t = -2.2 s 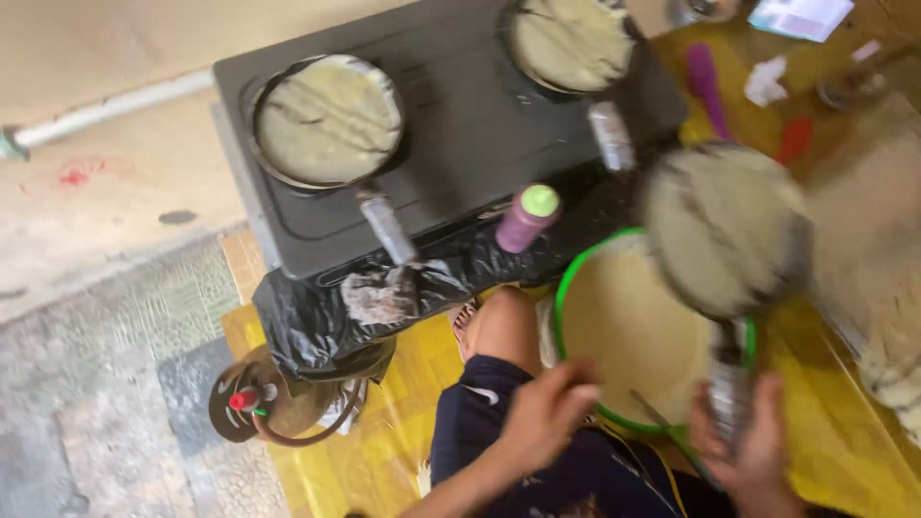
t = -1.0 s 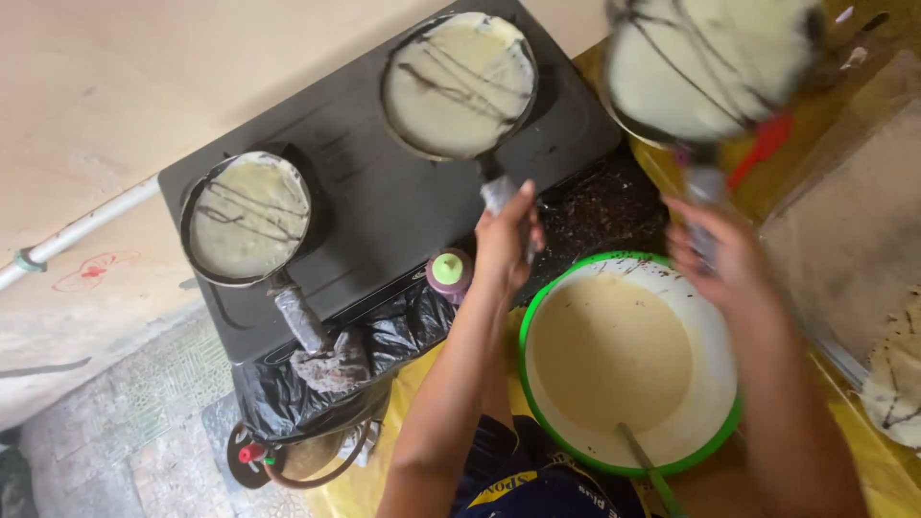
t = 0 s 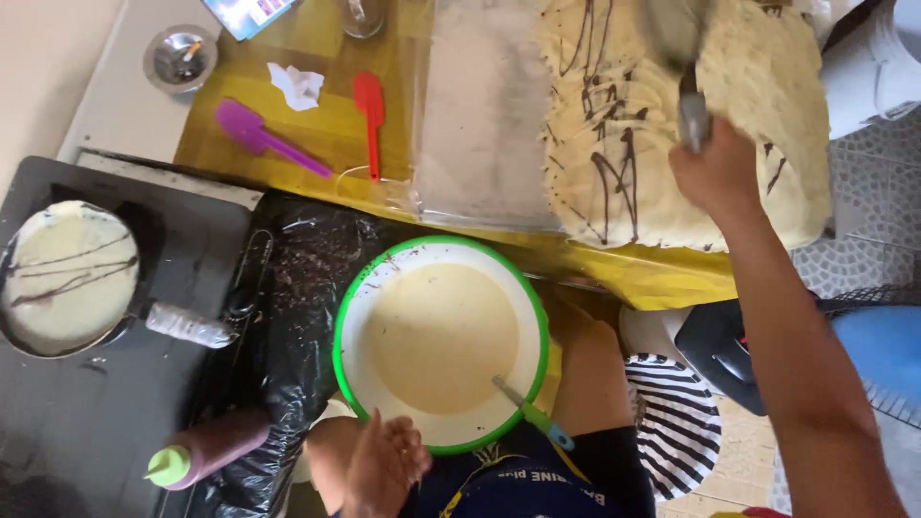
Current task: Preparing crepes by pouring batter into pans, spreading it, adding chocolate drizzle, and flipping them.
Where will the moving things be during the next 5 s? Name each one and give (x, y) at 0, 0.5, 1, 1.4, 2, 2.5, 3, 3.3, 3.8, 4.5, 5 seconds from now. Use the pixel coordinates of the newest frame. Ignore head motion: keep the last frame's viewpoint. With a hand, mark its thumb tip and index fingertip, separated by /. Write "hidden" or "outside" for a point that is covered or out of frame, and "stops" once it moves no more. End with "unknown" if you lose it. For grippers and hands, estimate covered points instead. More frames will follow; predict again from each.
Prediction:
black frying pan with wrapped handle: (673, 29) (596, 50) (559, 76) outside outside outside outside outside (301, 491) (358, 440) (324, 451)
chocolate squeeze bottle with green cap: (213, 446) (213, 446) (213, 446) (225, 452) (247, 464) (458, 473) (325, 426) (200, 485) stops
ladle with green handle: (530, 411) (530, 411) (530, 411) (530, 411) (530, 411) (530, 411) (530, 411) (522, 410) (510, 409) (538, 359) (486, 330)
left hand: (369, 407)/(409, 424) (399, 433)/(426, 442) (444, 441)/(448, 436) outside outside outside outside outside outside (372, 470)/(369, 504) (350, 471)/(361, 506)
right hand: (678, 157)/(687, 130) (673, 123)/(685, 80) (599, 119)/(613, 96) (364, 472)/(354, 501) (235, 513)/(234, 438) (432, 504)/(440, 437) (315, 479)/(317, 405) outside/(190, 459) (505, 435)/(523, 438) (607, 431)/(576, 388) (557, 406)/(524, 393)

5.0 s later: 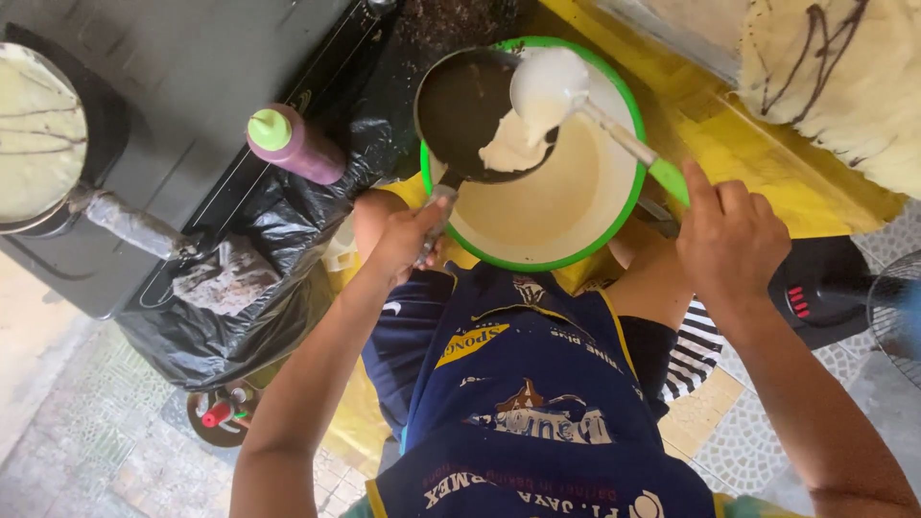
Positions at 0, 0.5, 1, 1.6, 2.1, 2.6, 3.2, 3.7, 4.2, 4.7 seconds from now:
black frying pan with wrapped handle: (486, 115) (513, 70) (562, 157) (593, 141) (582, 130) (553, 116) (535, 122) (547, 113) (48, 87) (10, 134)
black frying pan with wrapped handle: (29, 138) (29, 138) (29, 138) (29, 138) (29, 138) (29, 138) (29, 138) (38, 136) outside (439, 58)
ladle with green handle: (619, 135) (623, 140) (623, 153) (682, 144) (656, 150) (590, 241) (580, 246) (588, 252) (597, 259) (597, 259)
left hand: (447, 197)/(440, 236) (498, 215)/(497, 233) (515, 207)/(495, 244) (530, 254)/(520, 267) (518, 235)/(502, 258) (458, 218)/(428, 223) (471, 228)/(445, 244) (424, 222)/(423, 224) (162, 192)/(198, 211) (112, 247)/(152, 213)
right hand: (712, 190)/(686, 165) (731, 211)/(705, 181) (691, 234)/(693, 187) (769, 243)/(754, 189) (730, 247)/(734, 198) (631, 259)/(620, 242) (573, 241)/(581, 241) (91, 203)/(133, 221) (199, 86)/(161, 98) (581, 202)/(529, 195)

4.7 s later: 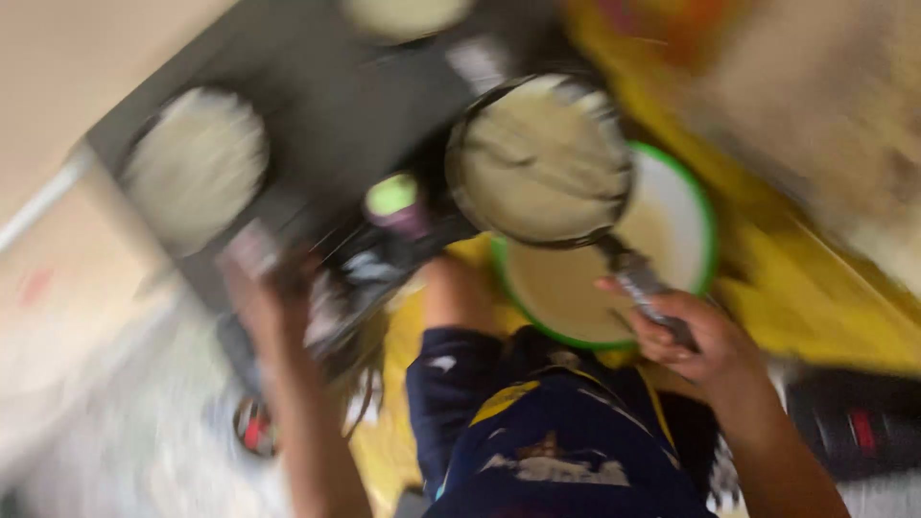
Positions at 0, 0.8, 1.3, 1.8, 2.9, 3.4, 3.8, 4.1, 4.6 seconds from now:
black frying pan with wrapped handle: (541, 161) outside outside (297, 223) (571, 269) (442, 181) (169, 251) (467, 205) (555, 233)
chocolate squeeze bottle with green cap: (399, 207) (399, 207) (399, 207) (399, 207) (668, 336) (594, 201) (398, 218) (389, 211) (389, 211)
ladle with green handle: (655, 353) (655, 353) (655, 353) (655, 353) (655, 353) (655, 353) (664, 330) (669, 319) (680, 294)
left hand: (249, 270)/(280, 247) (463, 328)/(477, 356) (540, 328)/(546, 312) (419, 368)/(406, 384) (541, 360)/(522, 390) (449, 335)/(445, 356) (362, 380)/(371, 391) (464, 361)/(454, 375) (509, 324)/(489, 343)
right hand: (658, 304)/(606, 287) outside (899, 142)/outside (453, 281)/(462, 249) (645, 346)/(669, 314) (561, 230)/(576, 180) (401, 263)/(414, 190) (593, 322)/(594, 300) (731, 320)/(723, 312)

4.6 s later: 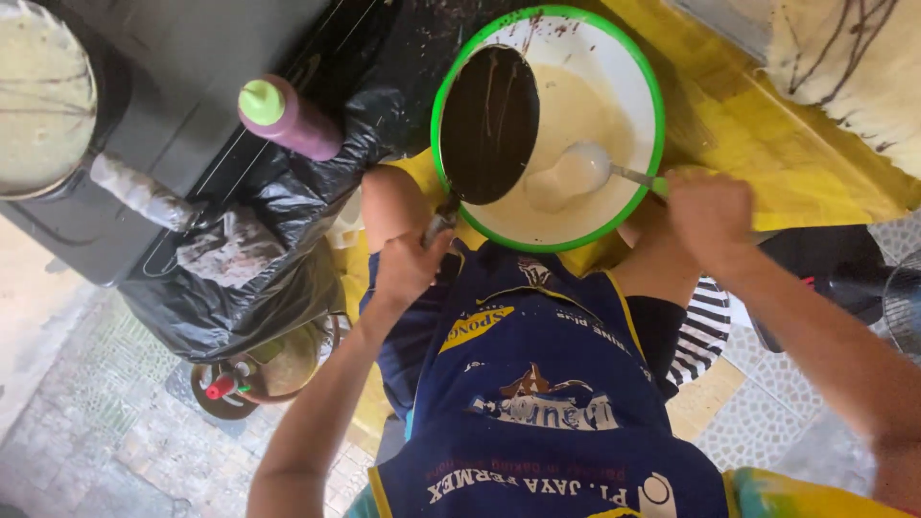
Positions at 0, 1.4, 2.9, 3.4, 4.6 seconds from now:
black frying pan with wrapped handle: (489, 124) (502, 57) (639, 86) (659, 77) (600, 49)
ladle with green handle: (630, 176) (612, 110) (681, 84) (666, 111) (658, 106)
left hand: (451, 235)/(433, 259) (497, 213)/(497, 235) (558, 248)/(542, 267) (556, 242)/(543, 261) (514, 205)/(500, 229)
right hand: (682, 195)/(674, 188) (698, 189)/(693, 139) (797, 176)/(779, 129) (764, 191)/(772, 152) (753, 197)/(762, 173)

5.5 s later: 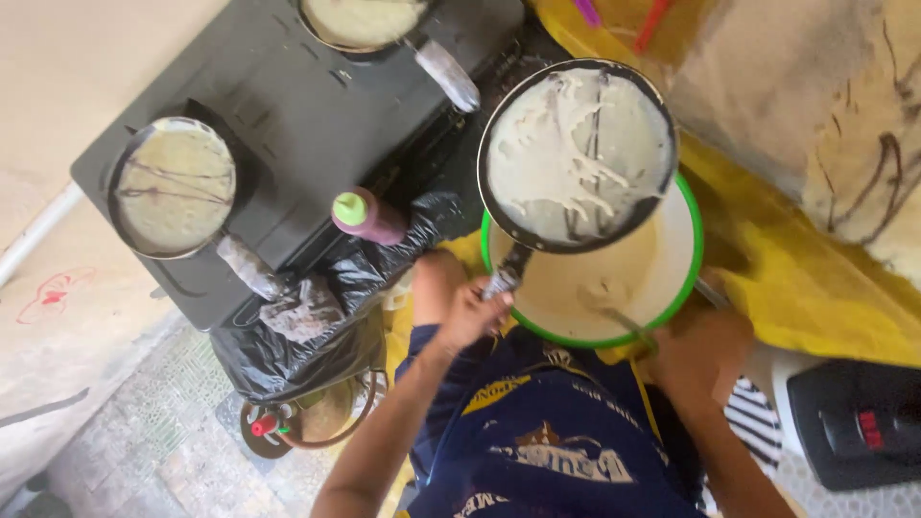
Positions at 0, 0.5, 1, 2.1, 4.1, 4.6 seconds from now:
black frying pan with wrapped handle: (364, 17) (364, 17) outside outside (492, 46) (639, 171)
black frying pan with wrapped handle: (577, 155) (546, 241) (434, 46) (364, 0) stops
ladle with green handle: (627, 324) (650, 339) stops
red spatula: (652, 23) (652, 23) (652, 23) (652, 23) (665, 4) (759, 142)
left hand: (512, 296)/(506, 293) (525, 331)/(519, 342) (447, 153)/(450, 187) (531, 248)/(532, 277) (524, 226)/(510, 226) (569, 282)/(550, 304)
right hand: (647, 317)/(676, 322) (527, 155)/(537, 105) outside outside (651, 18)/(671, 12) (772, 182)/(773, 176)

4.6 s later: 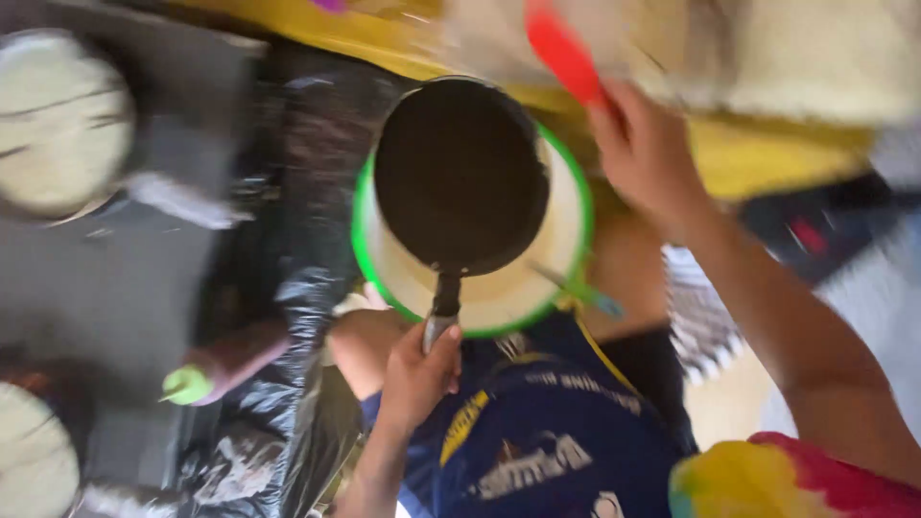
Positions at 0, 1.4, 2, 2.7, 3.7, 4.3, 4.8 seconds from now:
black frying pan with wrapped handle: (460, 176) (767, 318) (408, 288) (435, 318) (472, 299) (66, 471) (302, 312)
chocolate squeeze bottle with green cap: (227, 363) (227, 363) (227, 363) (220, 364) (590, 265) (302, 295) (247, 316)
red spatula: (570, 60) (867, 343) hidden hidden hidden (338, 68) (338, 68)
left hand: (458, 330)/(451, 364) (660, 416)/(612, 407) (433, 414)/(431, 448) (450, 414)/(468, 444) (478, 398)/(472, 427) outside (385, 461)/(395, 475)
right hand: (598, 111)/(595, 103) (845, 368)/(830, 368) (450, 43)/(433, 34) (233, 411)/(212, 334) (586, 314)/(589, 263) (297, 351)/(283, 288) (451, 322)/(445, 307)

